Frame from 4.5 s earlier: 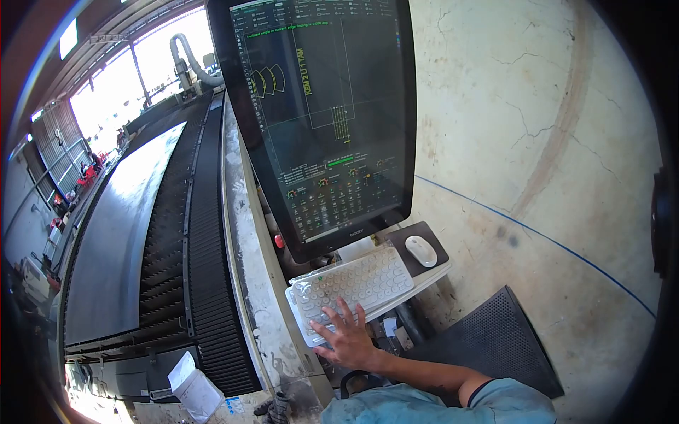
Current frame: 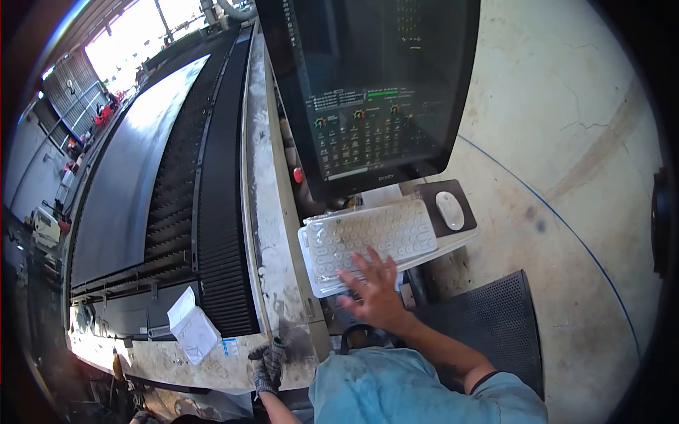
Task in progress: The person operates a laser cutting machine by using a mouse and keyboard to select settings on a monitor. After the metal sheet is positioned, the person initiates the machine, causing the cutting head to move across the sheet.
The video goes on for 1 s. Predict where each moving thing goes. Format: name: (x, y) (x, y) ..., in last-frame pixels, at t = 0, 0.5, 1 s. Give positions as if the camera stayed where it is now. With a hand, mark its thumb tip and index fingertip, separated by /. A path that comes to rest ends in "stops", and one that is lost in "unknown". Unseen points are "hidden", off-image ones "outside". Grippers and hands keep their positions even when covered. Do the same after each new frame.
left hand: (262, 354)/(269, 346) (272, 354)/(272, 351) (278, 361)/(273, 351)
right hand: (344, 297)/(344, 271) (321, 301)/(323, 273) (320, 301)/(321, 275)

